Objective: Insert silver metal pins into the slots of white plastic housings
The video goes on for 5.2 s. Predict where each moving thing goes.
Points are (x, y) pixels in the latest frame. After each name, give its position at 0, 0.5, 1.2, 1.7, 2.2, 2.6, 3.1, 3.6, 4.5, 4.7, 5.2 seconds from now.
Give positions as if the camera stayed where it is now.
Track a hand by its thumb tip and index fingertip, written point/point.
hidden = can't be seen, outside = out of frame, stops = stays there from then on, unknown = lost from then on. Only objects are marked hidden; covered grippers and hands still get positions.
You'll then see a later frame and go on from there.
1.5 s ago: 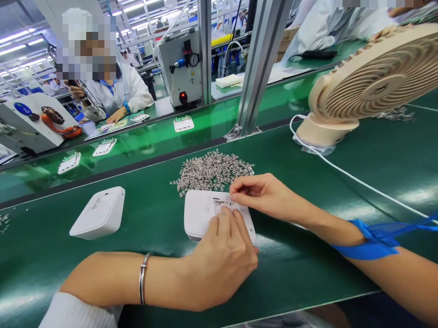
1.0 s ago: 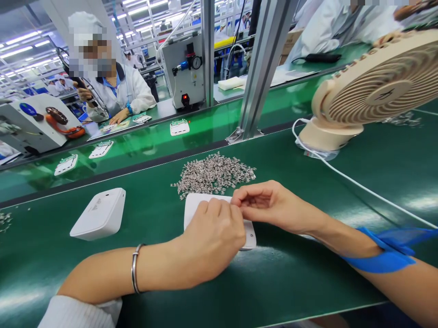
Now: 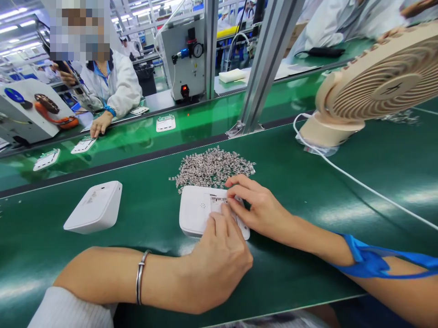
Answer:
white plastic housing: (213, 212) (211, 209) (210, 208) (178, 240) (121, 203) (79, 200) stops
white plastic housing: hidden hidden hidden hidden hidden hidden hidden outside outside outside (281, 259)
left hand: (232, 245)/(233, 214) (234, 241)/(234, 212) (235, 241)/(236, 209) (208, 261)/(203, 249) (138, 181)/(141, 181) (164, 179)/(164, 177) (165, 177)/(168, 182) (181, 192)/(189, 190) (217, 198)/(216, 196) (216, 198)/(217, 196) (234, 213)/(233, 204)
right hand: (232, 195)/(230, 202) (239, 198)/(230, 202) (233, 197)/(230, 198) (232, 181)/(235, 186) (231, 184)/(233, 192) (230, 183)/(234, 192) (229, 183)/(233, 192) (229, 186)/(230, 194) (343, 137)/(390, 131) (391, 156)/outside (284, 272)/(283, 229)

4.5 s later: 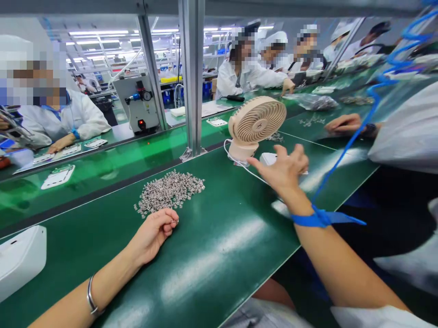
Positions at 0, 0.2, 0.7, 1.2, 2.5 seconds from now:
white plastic housing: (275, 164) (287, 169) (208, 255) (193, 251) (182, 266)
left hand: (176, 220)/(176, 217) (174, 220)/(176, 218) (188, 229)/(188, 222) (195, 239)/(197, 228) (210, 298)/(210, 260)
right hand: (247, 157)/(267, 152) (275, 165)/(293, 165) (233, 270)/(222, 232) (209, 245)/(202, 253) (206, 241)/(205, 252)

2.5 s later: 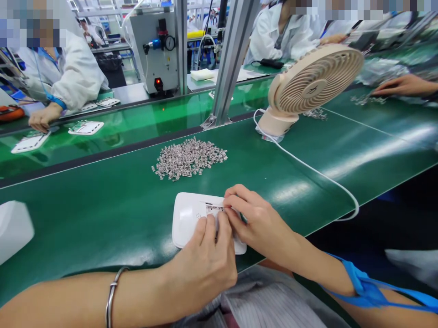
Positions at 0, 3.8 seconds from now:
white plastic housing: (207, 221) (89, 267)
left hand: (226, 253)/(230, 222) (312, 317)/(287, 292)
right hand: (229, 204)/(226, 215) (293, 182)/(308, 189)

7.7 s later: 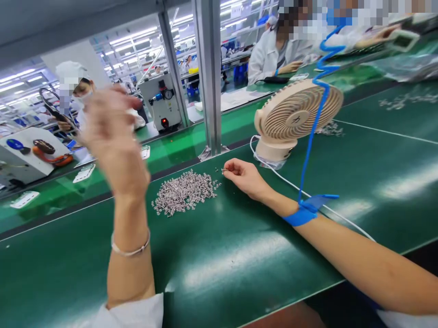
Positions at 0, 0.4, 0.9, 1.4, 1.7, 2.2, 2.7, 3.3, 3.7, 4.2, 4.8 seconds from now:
white plastic housing: hidden hidden hidden hidden hidden hidden hidden (372, 161) (372, 161) (334, 165) (282, 230)
small silver metal pin: (222, 170) (224, 168) (224, 171) (228, 162) (225, 165) (227, 167) (224, 171) hidden hidden hidden hidden
left hand: (161, 112)/(170, 114) (222, 172)/(231, 173) (221, 174)/(218, 179) (217, 166)/(216, 170) (217, 167)/(220, 165) (227, 169)/(229, 168) (221, 173)/(215, 175) (212, 174)/(208, 175) (205, 166)/(202, 169) (196, 167)/(193, 165) (170, 173)/(165, 176)
right hand: (223, 172)/(225, 171) (223, 171)/(225, 173) (227, 170)/(226, 175) (236, 162)/(230, 166) (233, 166)/(228, 169) (228, 168)/(227, 170) (230, 171)/(225, 176) (237, 167)/(228, 166) (296, 144)/(309, 129) (325, 181)/(333, 158) (311, 264)/(294, 231)

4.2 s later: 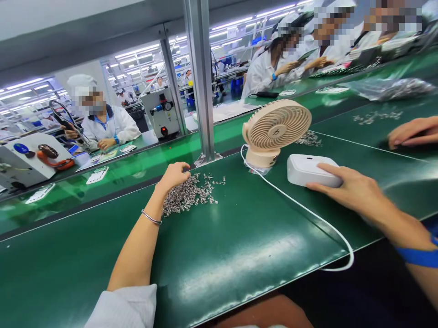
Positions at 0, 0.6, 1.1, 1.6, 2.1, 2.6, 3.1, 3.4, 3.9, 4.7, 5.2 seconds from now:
white plastic housing: (313, 171) (261, 225) (214, 257) (214, 257) (214, 257) (194, 243) (187, 253) (192, 264) (191, 267) (193, 265) (194, 264)
left hand: (191, 172)/(189, 169) (168, 177)/(163, 179) (165, 191)/(158, 192) (149, 185)/(144, 188) (150, 183)/(148, 184) (193, 278)/(178, 265) (210, 284)/(197, 269) (224, 294)/(217, 266) (230, 289)/(219, 260) (230, 279)/(219, 256) (226, 279)/(215, 255)
right hand: (306, 186)/(312, 165) (283, 252)/(270, 223) (219, 208)/(219, 206) (215, 195)/(213, 198) (221, 192)/(218, 195) (214, 204)/(216, 204) (205, 241)/(207, 248) (216, 242)/(215, 247) (212, 241)/(211, 247) (220, 247)/(210, 246) (206, 235)/(209, 233)

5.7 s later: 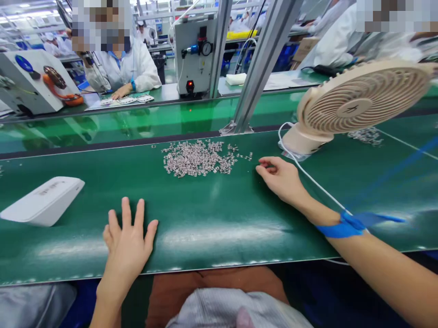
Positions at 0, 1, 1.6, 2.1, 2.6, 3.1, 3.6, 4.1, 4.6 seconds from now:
left hand: (150, 220)/(138, 202) (164, 158)/(160, 147) (178, 163)/(171, 150) (191, 175)/(190, 160) (196, 181)/(200, 181) (197, 182)/(200, 180) stops
right hand: (257, 167)/(257, 163) (246, 148)/(243, 152) unknown

